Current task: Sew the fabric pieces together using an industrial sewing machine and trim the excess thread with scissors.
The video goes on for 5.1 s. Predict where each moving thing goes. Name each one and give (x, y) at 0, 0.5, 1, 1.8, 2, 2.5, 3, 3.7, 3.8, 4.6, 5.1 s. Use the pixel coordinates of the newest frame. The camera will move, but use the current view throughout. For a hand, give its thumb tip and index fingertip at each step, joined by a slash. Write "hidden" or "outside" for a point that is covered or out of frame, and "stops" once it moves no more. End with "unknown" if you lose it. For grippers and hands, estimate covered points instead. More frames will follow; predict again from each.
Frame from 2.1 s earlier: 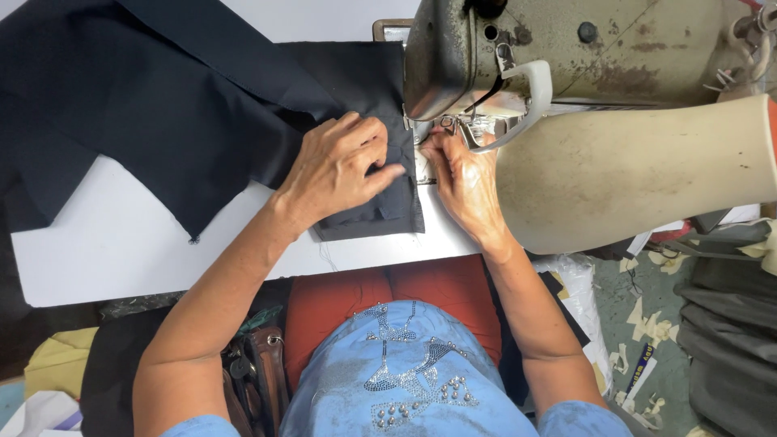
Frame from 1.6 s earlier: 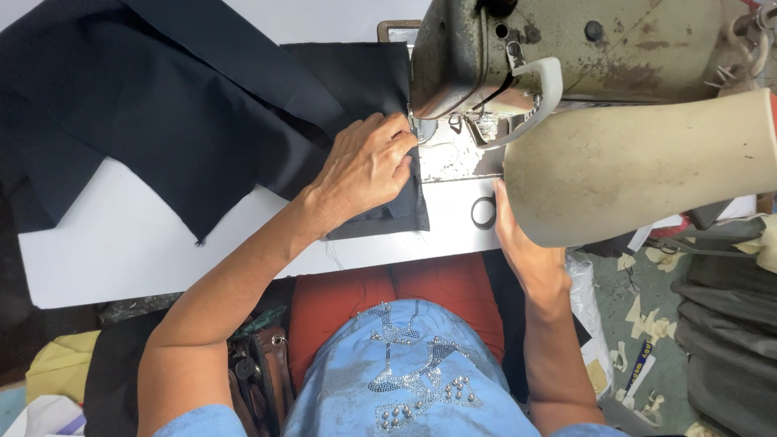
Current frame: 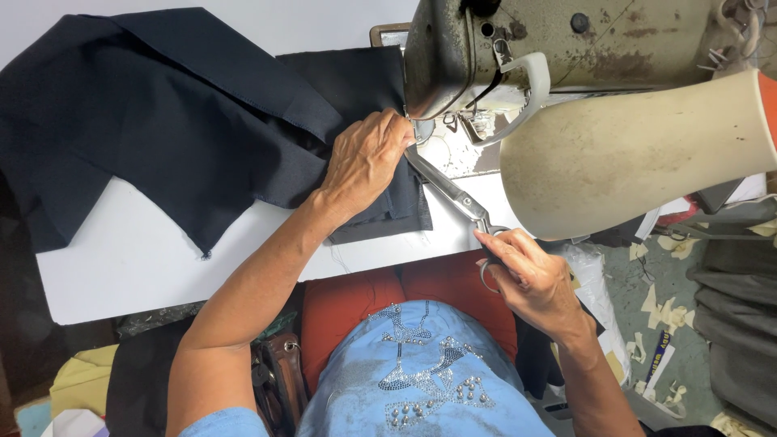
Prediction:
dark navy fabric garment piece: (212, 130) (211, 128) (197, 122) (203, 119) (203, 120) (199, 123) (197, 124) (198, 123) (198, 122) (204, 125) (204, 124)
large metal scissors: (471, 209) (505, 209) (487, 207) (450, 209) (447, 209) (444, 210) (441, 210) (440, 208) (440, 208) (514, 221) hidden
left hand: (410, 136)/(404, 142) (427, 198)/(415, 163) (377, 133)/(373, 128) (355, 111)/(351, 113) (354, 111)/(349, 114) (355, 111)/(350, 112) (356, 111)/(351, 113) (356, 111)/(351, 113) (355, 108)/(343, 113) (431, 184)/(405, 156) (466, 247)/(483, 227)
right hand: (487, 258)/(474, 234) (509, 249)/(514, 224) (481, 261)/(492, 239) (449, 263)/(456, 238) (446, 264)/(453, 238) (443, 261)/(449, 237) (442, 262)/(449, 237) (440, 264)/(447, 237) (446, 263)/(448, 237) (526, 215)/(525, 216) (535, 203)/(528, 205)

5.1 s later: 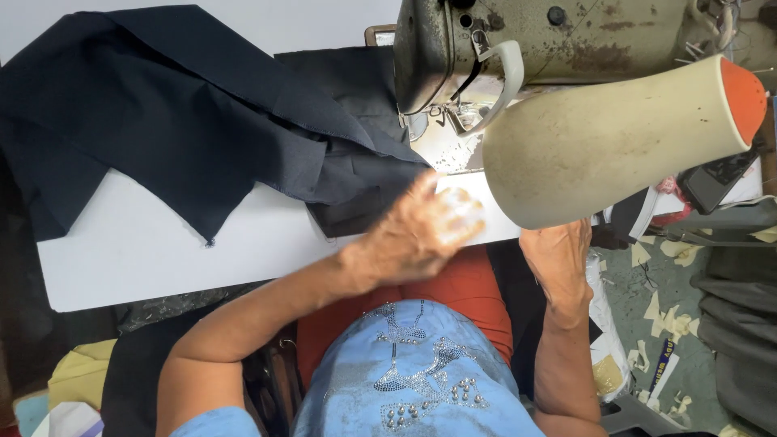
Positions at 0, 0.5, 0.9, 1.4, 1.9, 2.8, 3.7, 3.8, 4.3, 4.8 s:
dark navy fabric garment piece: (209, 121) (218, 125) (219, 125) (212, 125) (212, 121) (208, 119) (203, 116) (201, 109) (202, 111) (216, 104)
left hand: (460, 244)/(477, 224) (398, 159)/(396, 171) (377, 151)/(373, 167) (391, 162)/(400, 155) (391, 164)/(408, 155) (389, 162)/(406, 151) (382, 146)/(396, 139) (397, 178)/(397, 153) (360, 110)/(376, 118) (389, 112)/(384, 129)
right hand: (531, 204)/(523, 205) (449, 173)/(436, 163) (426, 177)/(410, 169) (428, 174)/(408, 156) (429, 172)/(411, 156) (434, 169)/(414, 148) (433, 169)/(407, 141) (430, 164)/(409, 141) (427, 155)/(421, 135) (440, 143)/(419, 135)

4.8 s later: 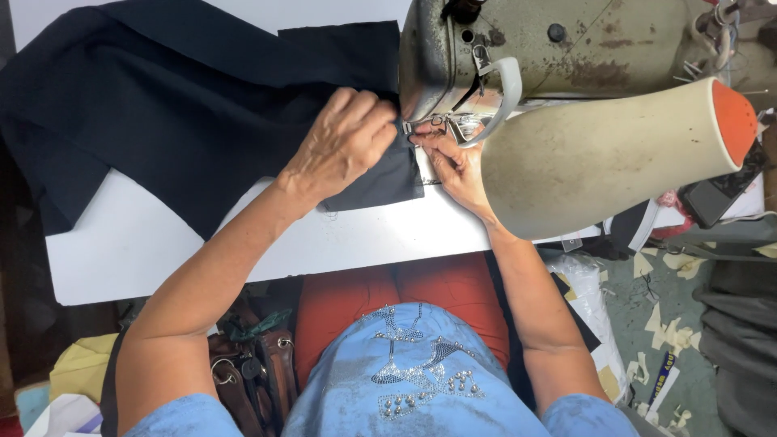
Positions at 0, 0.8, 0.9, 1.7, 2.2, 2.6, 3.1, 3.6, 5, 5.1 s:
dark navy fabric garment piece: (212, 107) (214, 111) (215, 112) (225, 114) (224, 115) (222, 114) (219, 114) (215, 116) (221, 117) (223, 119)
left hand: (381, 119)/(375, 135) (372, 99)/(381, 105) (387, 105)/(386, 122) (414, 166)/(422, 171) (406, 172)/(403, 174) (403, 174)/(402, 174) (400, 177)/(405, 177) (395, 184)/(407, 175) stops
right hand: (432, 150)/(412, 141) (437, 155)/(413, 144) (434, 153)/(415, 143) (431, 151)/(421, 146) (432, 156)/(421, 152) (430, 158)/(415, 155) (417, 153)/(416, 155) (417, 156)/(419, 158) (425, 168)/(417, 160) (425, 169)/(416, 160)

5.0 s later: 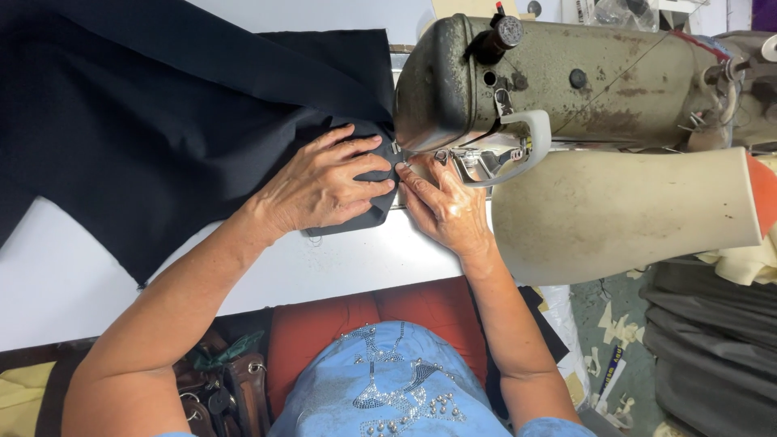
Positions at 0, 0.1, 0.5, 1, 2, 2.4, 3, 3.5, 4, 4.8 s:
dark navy fabric garment piece: (182, 125) (185, 126) (178, 126) (187, 125) (183, 118) (161, 115) (150, 95) (119, 106) (119, 181) (94, 194)
large metal scissors: hidden hidden hidden (508, 238) hidden hidden hidden (494, 250) (433, 263) (409, 241)
left hand: (371, 198)/(385, 189) (370, 198)/(385, 188) (376, 191)/(387, 178) (378, 178)/(397, 170) (368, 166)/(384, 171) (357, 146)/(377, 151) (386, 89)/(391, 69) (349, 67)/(346, 58) (284, 108)/(267, 108) (214, 105)/(180, 83)
right hand: (408, 185)/(399, 177) (407, 186)/(399, 177) (407, 188)/(399, 174) (409, 208)/(392, 203) (411, 208)/(396, 192) (437, 236)/(421, 223) (498, 231)/(495, 230) (510, 257)/(529, 275) (481, 307)/(458, 263) (422, 280)/(423, 249)

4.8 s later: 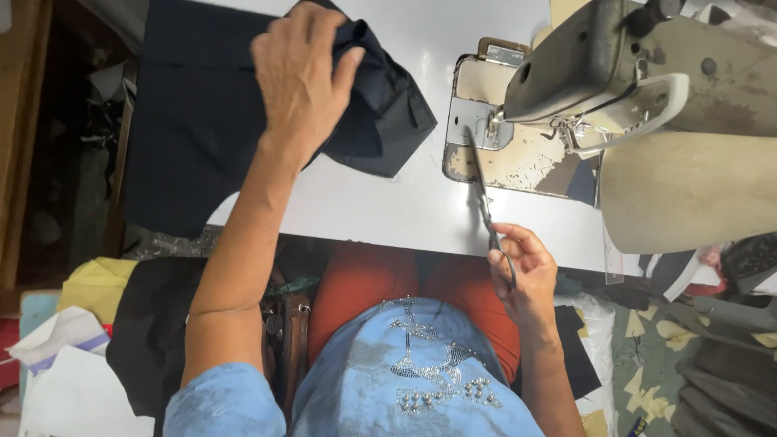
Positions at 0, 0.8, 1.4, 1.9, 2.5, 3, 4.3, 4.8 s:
dark navy fabric garment piece: (249, 107) (272, 113) (271, 125) (271, 128) (271, 131) (275, 133) (277, 113) (239, 149)
large metal scissors: (487, 215) (431, 214) (451, 262) (427, 267) (426, 264) (425, 268) (548, 188) (560, 189)
left hand: (358, 57)/(340, 33) (374, 255)/(377, 230) (366, 218)/(363, 222) (359, 221)/(355, 224) (358, 225)/(356, 227) (359, 224)/(357, 227) (155, 65)/(126, 32) (56, 78)/(48, 75)
right hand: (491, 254)/(494, 228) (450, 257)/(449, 228) (484, 309)/(475, 282) (471, 301)/(453, 281) (471, 304)/(452, 281) (460, 316)/(452, 290) (542, 241)/(520, 214) (314, 229)/(322, 160)

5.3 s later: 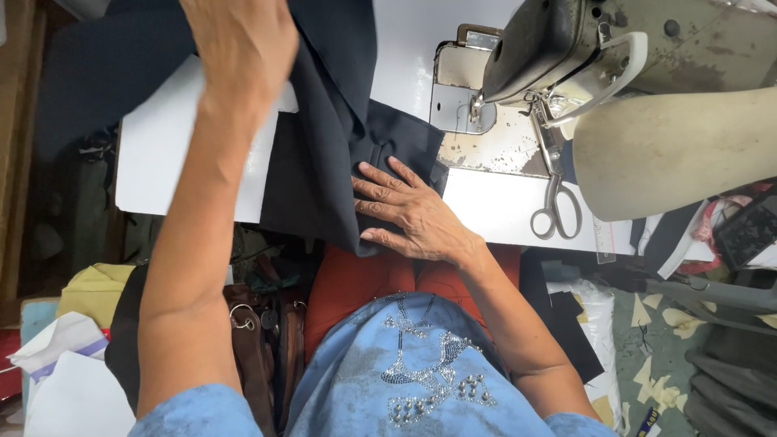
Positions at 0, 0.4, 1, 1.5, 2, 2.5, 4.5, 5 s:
dark navy fabric garment piece: (297, 109) (323, 98) (320, 103) (318, 100) (330, 98) (327, 95) (320, 83) (317, 82)
left hand: (273, 11)/(276, 33) (400, 174)/(403, 132) (380, 162)/(383, 151) (386, 161)/(380, 156) (392, 168)/(397, 157) (397, 160)/(407, 148) (407, 68)/(420, 71) (416, 173)/(433, 130)
right hand: (364, 235)/(351, 206) (429, 196)/(429, 177) (443, 168)/(452, 166) (435, 147)/(447, 158) (367, 201)/(388, 152) (406, 219)/(436, 165) unknown

